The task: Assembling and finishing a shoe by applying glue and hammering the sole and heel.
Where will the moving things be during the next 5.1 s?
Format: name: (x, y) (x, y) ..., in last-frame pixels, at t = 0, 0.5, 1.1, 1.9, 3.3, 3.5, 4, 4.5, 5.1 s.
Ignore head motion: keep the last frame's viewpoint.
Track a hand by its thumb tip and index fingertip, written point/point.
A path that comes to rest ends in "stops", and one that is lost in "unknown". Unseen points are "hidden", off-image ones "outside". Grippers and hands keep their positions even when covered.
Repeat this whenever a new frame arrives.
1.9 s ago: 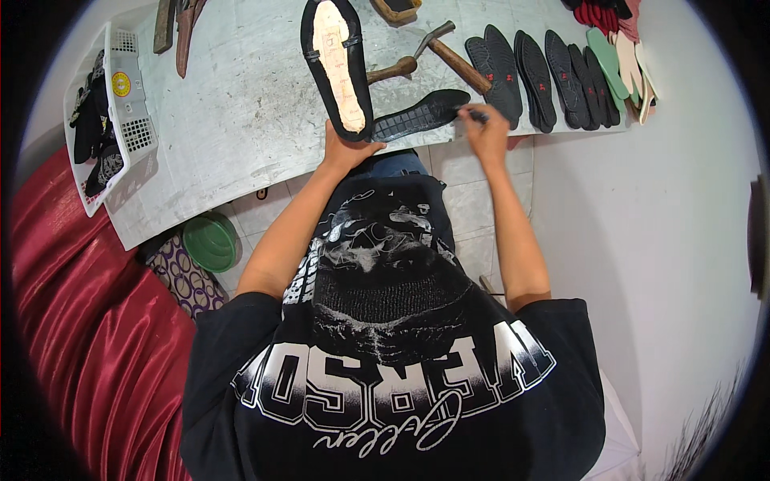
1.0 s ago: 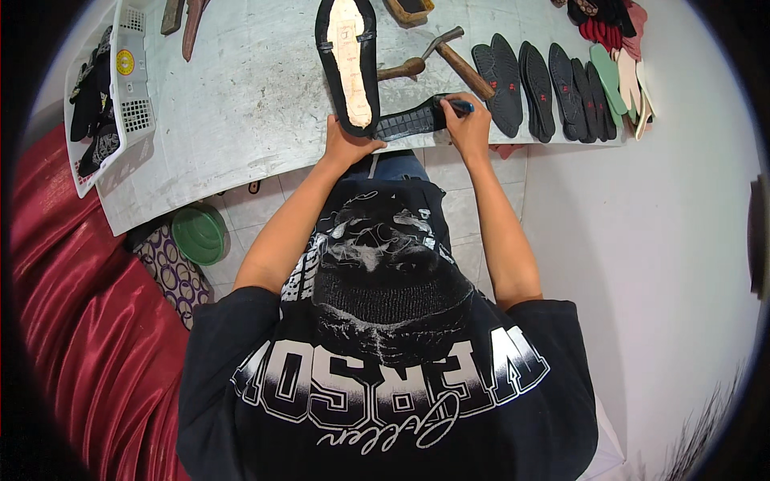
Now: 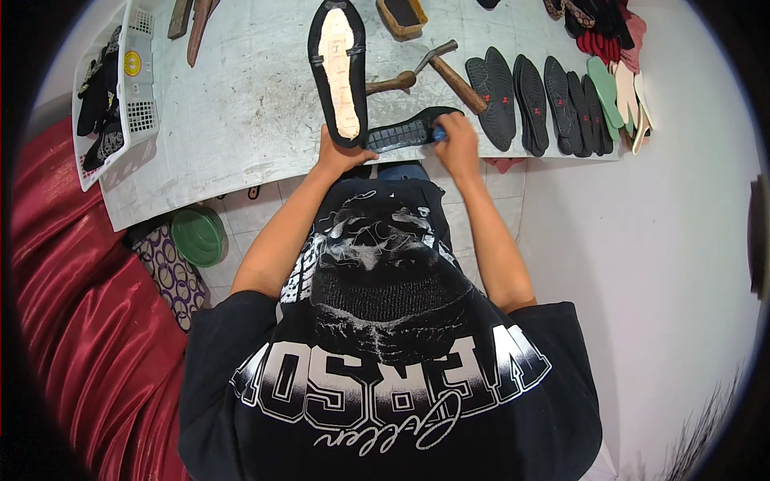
blue-handled glue brush: (439, 132) (433, 115) (382, 141) (400, 121) (394, 117) (410, 115) (414, 118) (436, 119) (441, 123)
left hand: (376, 160)/(361, 132) (372, 158)/(356, 135) (358, 163)/(363, 140) (357, 154)/(355, 141) (355, 145)/(359, 135) stops
right hand: (440, 127)/(441, 124) (442, 122)/(441, 106) (398, 145)/(394, 126) (381, 125)/(390, 123) (381, 121)/(392, 121) (393, 117)/(401, 120) (394, 120)/(402, 122) (416, 118)/(421, 122) (427, 117)/(431, 124)

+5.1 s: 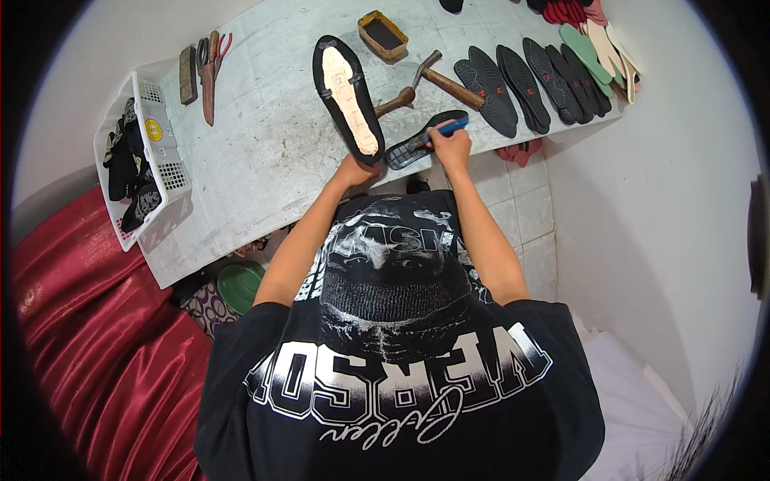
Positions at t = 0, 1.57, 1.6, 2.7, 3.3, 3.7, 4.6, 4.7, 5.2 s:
blue-handled glue brush: (448, 129) (452, 151) (452, 150) (461, 125) (449, 124) (493, 109) (416, 36) stops
black rubber sole: (423, 139) (439, 134) (439, 134) (427, 137) (425, 139) (433, 135) (442, 129) (442, 129) (433, 134)
left hand: (378, 168)/(380, 156) (407, 172)/(405, 141) (408, 170)/(404, 140) (400, 170)/(389, 143) (399, 169)/(391, 141) (406, 160)/(393, 132) (413, 75)/(387, 56) (423, 90)/(400, 66) (408, 162)/(400, 133)
right hand: (434, 126)/(439, 132) (429, 150)/(436, 152) (430, 149)/(437, 151) (444, 125)/(451, 122) (426, 130)/(434, 128) (474, 109)/(477, 109) (433, 46)/(426, 45) (442, 63)/(436, 59) (464, 133)/(447, 109)

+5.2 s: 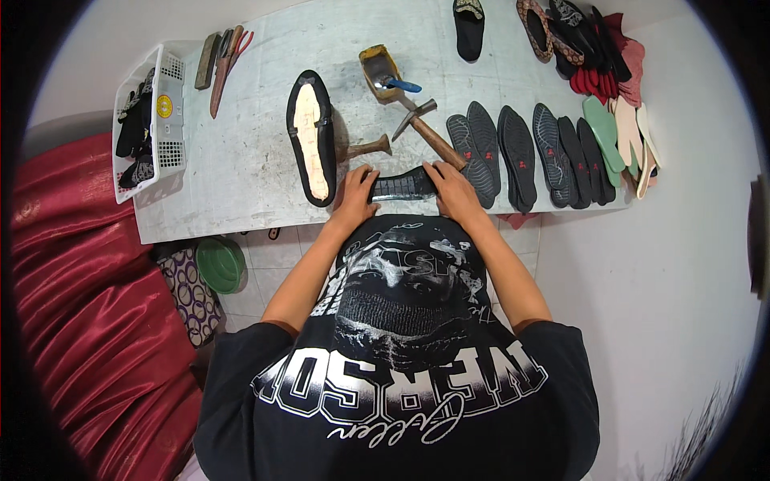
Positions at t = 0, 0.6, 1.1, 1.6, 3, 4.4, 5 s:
black rubber sole: (407, 185) (430, 189) (308, 128) (318, 138) (326, 132) (324, 141) (324, 154)
black shoe with cream underside: (310, 137) (310, 137) (310, 137) hidden (338, 142) (332, 149) (339, 157)
rusty iron shoe stand: (366, 148) (366, 148) (366, 148) (366, 148) (352, 173) (347, 192) (359, 180)
left hand: (379, 204)/(378, 174) (387, 228)/(381, 186) (309, 188)/(305, 183) (316, 188)/(317, 188) (314, 175)/(300, 135) (383, 135)/(366, 101) (331, 113)/(333, 118)
right hand: (441, 191)/(428, 163) (466, 208)/(464, 142) (342, 76)/(348, 63) (327, 87)/(335, 80) (335, 97)/(359, 87) (387, 123)/(392, 110) (334, 95)/(330, 90)

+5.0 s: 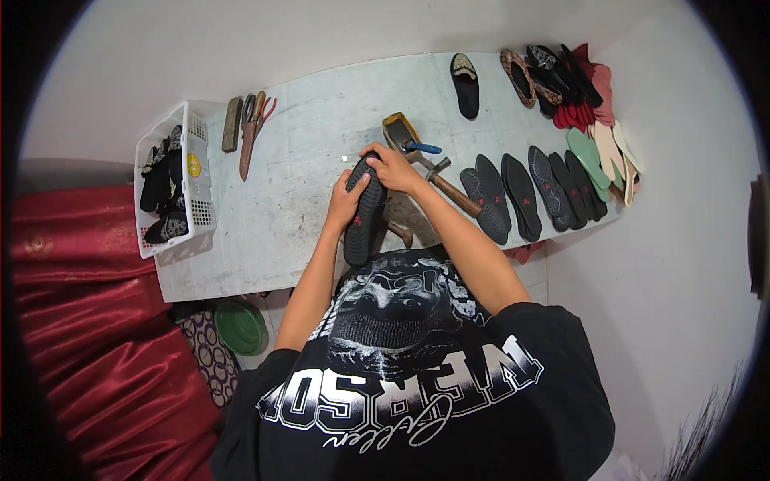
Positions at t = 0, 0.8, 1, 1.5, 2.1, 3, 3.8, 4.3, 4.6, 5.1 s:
black rubber sole: (363, 210) (370, 211) (369, 214) (376, 212) (377, 198) (379, 194) (371, 199) stops
wooden-handled hammer: (448, 189) (448, 189) (448, 189) (443, 191) (441, 215) (388, 174) (385, 169) (369, 189) (362, 192) (359, 196)
left hand: (366, 174)/(366, 179) (363, 168)/(352, 162) (367, 166)/(368, 162) (378, 169)/(367, 155) (397, 196)/(368, 165) (394, 198)/(383, 184) (389, 217)/(383, 185) (399, 217)/(393, 190) stops
right hand: (367, 158)/(362, 153) (377, 177)/(377, 167) (378, 179)/(378, 174) (454, 211)/(459, 190) (435, 225)/(439, 228) (393, 189)/(399, 198) (393, 179)/(405, 188) (377, 196)/(392, 197) (375, 200)/(388, 198) (372, 205)/(387, 203)

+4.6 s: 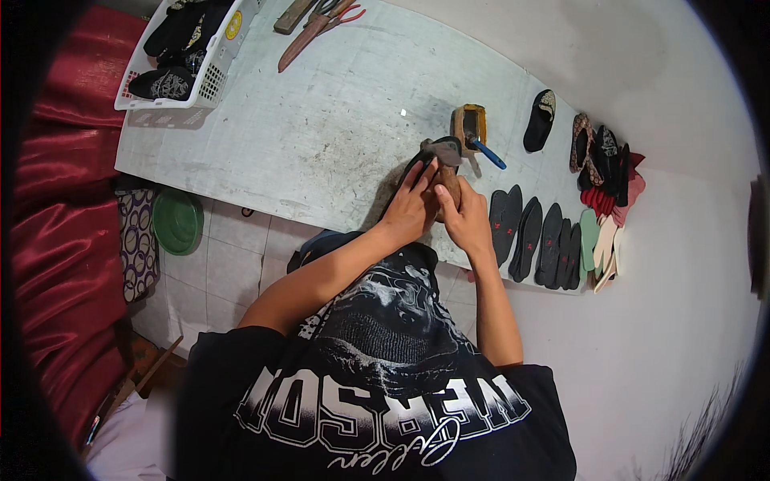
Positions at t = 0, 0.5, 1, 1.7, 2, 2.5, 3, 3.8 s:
wooden-handled hammer: (448, 177) (444, 180) (451, 180) (468, 173) (459, 177) (444, 181) (452, 178) (468, 180)
right hand: (439, 185)/(446, 187) (435, 188)/(444, 192) (437, 188)/(443, 189) (456, 178)/(456, 181) (443, 178)/(448, 185) (434, 186)/(440, 190) (440, 184)/(441, 194) (455, 187)/(448, 197)

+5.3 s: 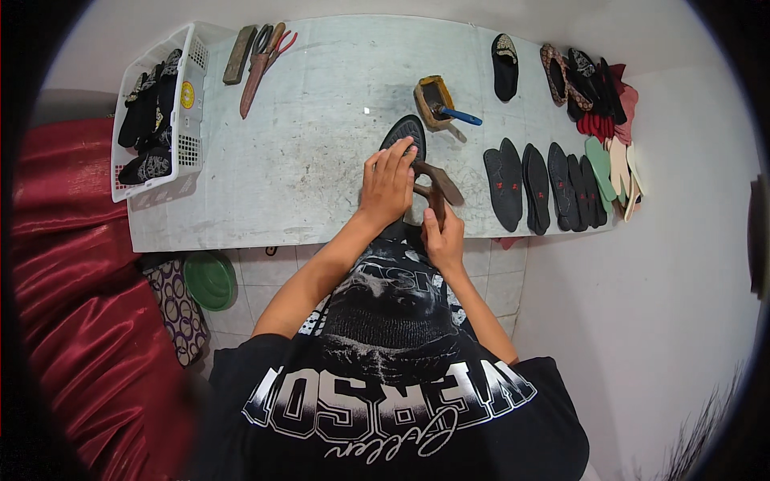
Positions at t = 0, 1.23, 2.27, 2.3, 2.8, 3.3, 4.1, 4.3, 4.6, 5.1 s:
wooden-handled hammer: (437, 202) (444, 176) (419, 156) (420, 156) (409, 166) (407, 167) (426, 150) (430, 150) (438, 160) (437, 187)
right hand: (426, 205)/(425, 208) (431, 181)/(429, 192) (414, 160)/(416, 171) (414, 160)/(416, 172) (408, 166)/(416, 178) (405, 169)/(411, 178) (421, 156)/(422, 172) (425, 158)/(423, 172) (436, 168)/(427, 183) (436, 190)/(428, 206)

